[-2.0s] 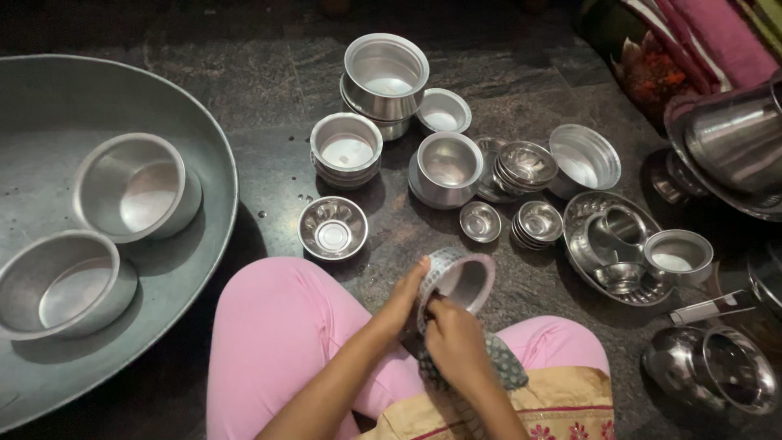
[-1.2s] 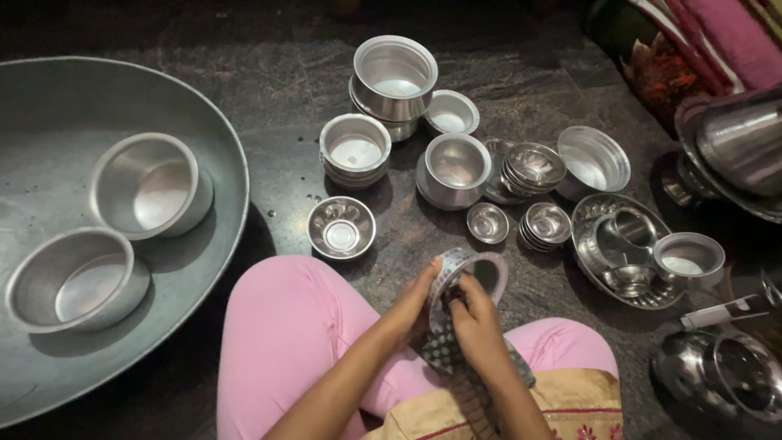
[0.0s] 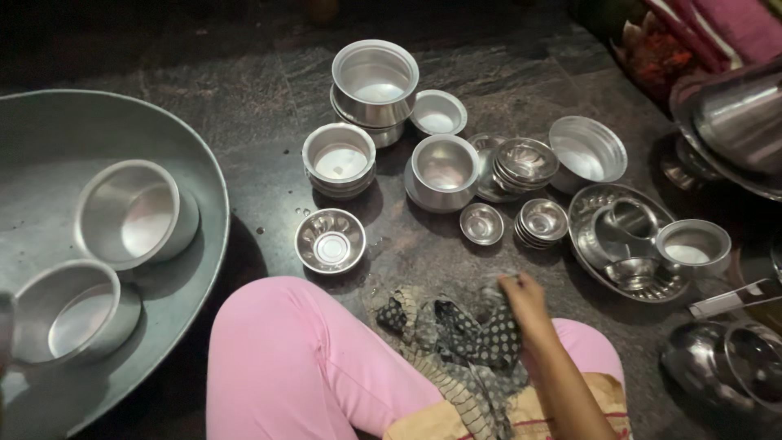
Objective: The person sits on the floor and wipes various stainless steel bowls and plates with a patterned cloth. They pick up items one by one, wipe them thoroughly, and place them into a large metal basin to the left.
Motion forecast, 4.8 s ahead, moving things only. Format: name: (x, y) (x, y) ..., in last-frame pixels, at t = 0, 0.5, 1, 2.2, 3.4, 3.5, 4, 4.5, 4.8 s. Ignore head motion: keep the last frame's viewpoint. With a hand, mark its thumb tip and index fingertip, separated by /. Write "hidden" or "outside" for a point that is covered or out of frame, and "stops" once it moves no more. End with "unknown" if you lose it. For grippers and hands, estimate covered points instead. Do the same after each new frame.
shallow aluminium pot: (5, 332) (39, 322) (24, 312) stops
dark patterned cloth: (462, 340) (455, 343) (444, 337) (435, 347) (452, 353) (444, 357) (452, 356) (433, 358) (452, 356)
small steel dish with a knob base: (481, 225) (477, 233) hidden (440, 307) (447, 319) (445, 317) (450, 316) (433, 314) (450, 315)
left hand: (64, 299)/(36, 298) (106, 321)/(68, 314) (416, 270)/(405, 233) (437, 323)/(440, 308) (441, 343)/(442, 332) (438, 338)/(440, 325) (447, 343)/(445, 333) (439, 327)/(441, 315) (441, 336)/(447, 322)
right hand: (503, 278)/(502, 275) (455, 272)/(463, 256) (452, 280)/(452, 276) (464, 293)/(463, 279) (475, 301)/(473, 290) (470, 307)/(470, 290) (476, 305)/(467, 292) (451, 328)/(453, 301) (476, 303)/(472, 291)

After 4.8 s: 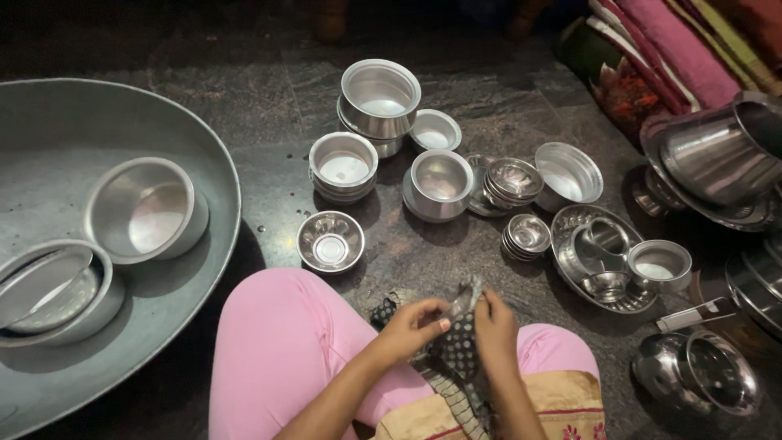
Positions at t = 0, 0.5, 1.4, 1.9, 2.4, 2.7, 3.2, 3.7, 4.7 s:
dark patterned cloth: (455, 346) (452, 346) (455, 345) (460, 346) (440, 345) (455, 348) (448, 346) (440, 340) (452, 345)
small steel dish with a knob base: (457, 304) (456, 302) (453, 305) (456, 306) (436, 300) (458, 309) (450, 303) (434, 300) (450, 307)
left hand: (446, 326)/(451, 314) (449, 327)/(451, 318) (449, 319)/(451, 309) (452, 332)/(451, 323) (441, 310)/(440, 302) (451, 326)/(453, 320) (446, 313)/(447, 304) (442, 313)/(443, 309) (449, 317)/(453, 304)
right hand: (479, 296)/(475, 286) (475, 300)/(467, 288) (475, 298)/(474, 283) (477, 298)/(467, 292) (452, 316)/(451, 291) (478, 304)/(474, 293) (470, 303)/(468, 282) (454, 319)/(449, 291) (478, 300)/(473, 281)

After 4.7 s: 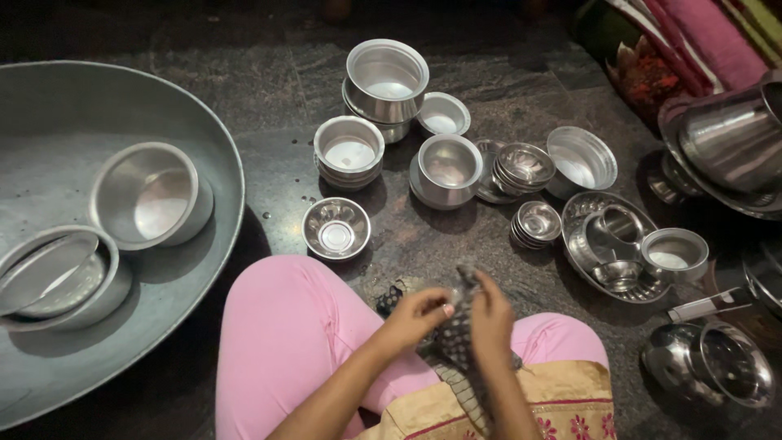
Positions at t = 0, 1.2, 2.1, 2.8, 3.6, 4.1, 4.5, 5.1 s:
dark patterned cloth: (455, 337) (464, 328) (444, 337) (465, 327) (439, 329) (460, 338) (466, 316) (448, 342)
small steel dish with a knob base: (453, 299) (426, 274) (434, 278) (428, 268) (424, 285) (405, 270) (406, 270) (425, 283)
left hand: (452, 310)/(457, 297) (421, 274)/(425, 271) (423, 275)/(429, 279) (396, 263)/(404, 258) (403, 254)/(429, 264) (377, 255)/(397, 245) (376, 255)/(391, 248) (399, 257)/(429, 264)
right hand: (482, 293)/(477, 273) (497, 301)/(493, 287) (460, 302)/(458, 285) (475, 306)/(492, 287) (443, 331)/(451, 284) (479, 319)/(484, 311) (511, 299)/(511, 291) (447, 325)/(463, 306)

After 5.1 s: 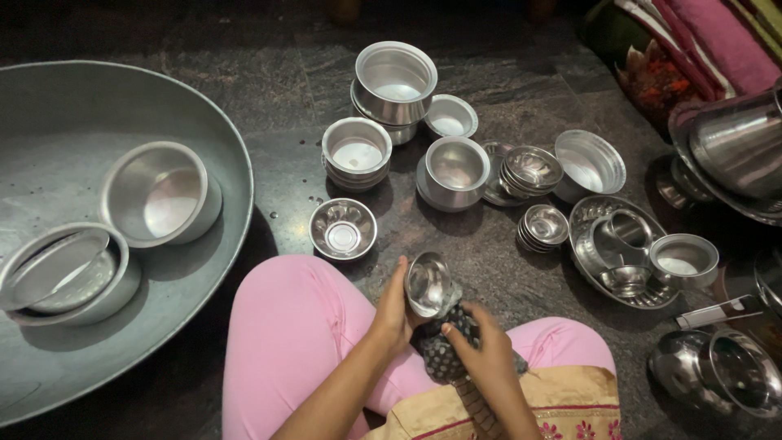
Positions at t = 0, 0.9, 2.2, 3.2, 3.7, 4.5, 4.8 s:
dark patterned cloth: (450, 343) (467, 341) (480, 350) (482, 348) (472, 333) (451, 347) (450, 331)
small steel dish with a knob base: (428, 285) (433, 296) (440, 302) (442, 299) (445, 303) (449, 300) (449, 297)
left hand: (402, 258)/(431, 266) (415, 266)/(439, 263) (425, 269)/(447, 283) (426, 273)/(447, 275) (429, 275)/(453, 291) (434, 279)/(454, 278) (434, 278)/(451, 276)
right hand: (449, 327)/(465, 308) (436, 346)/(429, 313) (422, 337)/(435, 312) (433, 340)/(440, 312) (453, 331)/(444, 300) (455, 328)/(449, 302) (462, 307)/(458, 287)

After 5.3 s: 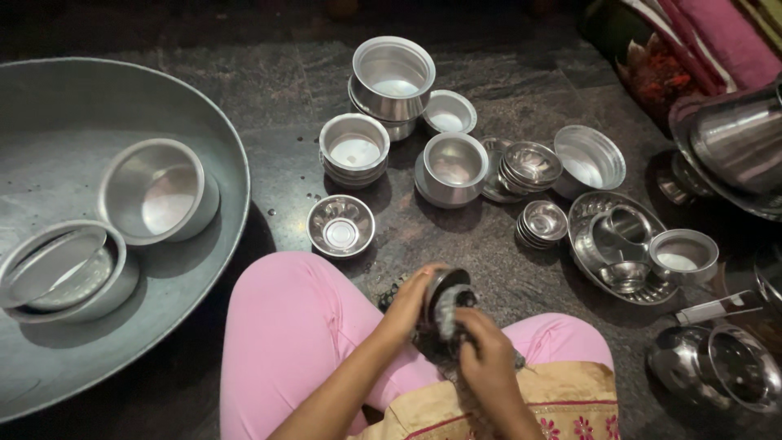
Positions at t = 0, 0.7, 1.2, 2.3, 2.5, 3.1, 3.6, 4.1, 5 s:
small steel dish with a knob base: (446, 299) (178, 263) (157, 271) stops
fluted steel bowl: (341, 225) (341, 225) (341, 225) (449, 265) (455, 282) (458, 288) (457, 283) (455, 285) (451, 287)
left hand: (427, 268)/(449, 269) (160, 250)/(161, 260) (346, 210)/(339, 211) (433, 279)/(437, 266) (446, 299)/(455, 286) (448, 298)/(454, 289) (448, 296)/(456, 290) stops
right hand: (470, 342)/(460, 314) (456, 355)/(460, 331) (456, 357)/(458, 333) (486, 299)/(488, 285) (451, 295)/(455, 276) (473, 276)/(482, 260) (481, 276)/(481, 265) (474, 291)/(475, 276) (459, 294)/(462, 275)

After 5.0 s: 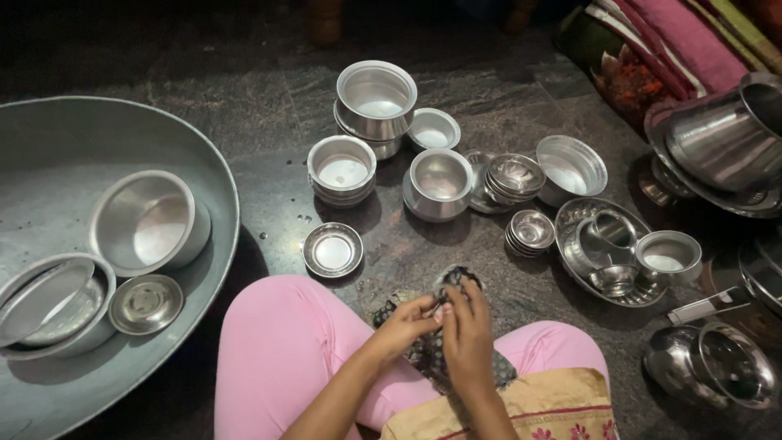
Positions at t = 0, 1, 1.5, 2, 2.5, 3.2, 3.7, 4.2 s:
dark patterned cloth: (436, 346) (469, 360) (436, 343) (471, 363) (462, 360) (455, 359) (452, 358) (468, 357)
fluted steel bowl: (442, 302) (467, 313) (444, 300) (470, 325) (460, 319) (453, 317) (449, 316) (464, 323)
left hand: (444, 317)/(453, 306) (452, 333)/(465, 322) (441, 313)/(450, 300) (454, 339)/(468, 327) (453, 334)/(464, 317) (452, 336)/(460, 322) (451, 333)/(456, 330) (452, 339)/(465, 327)
right hand: (450, 309)/(452, 289) (494, 298)/(477, 297) (446, 316)/(446, 293) (502, 292)/(490, 282) (489, 293)/(482, 281) (475, 295)/(469, 282) (470, 302)/(465, 291) (493, 294)/(482, 287)

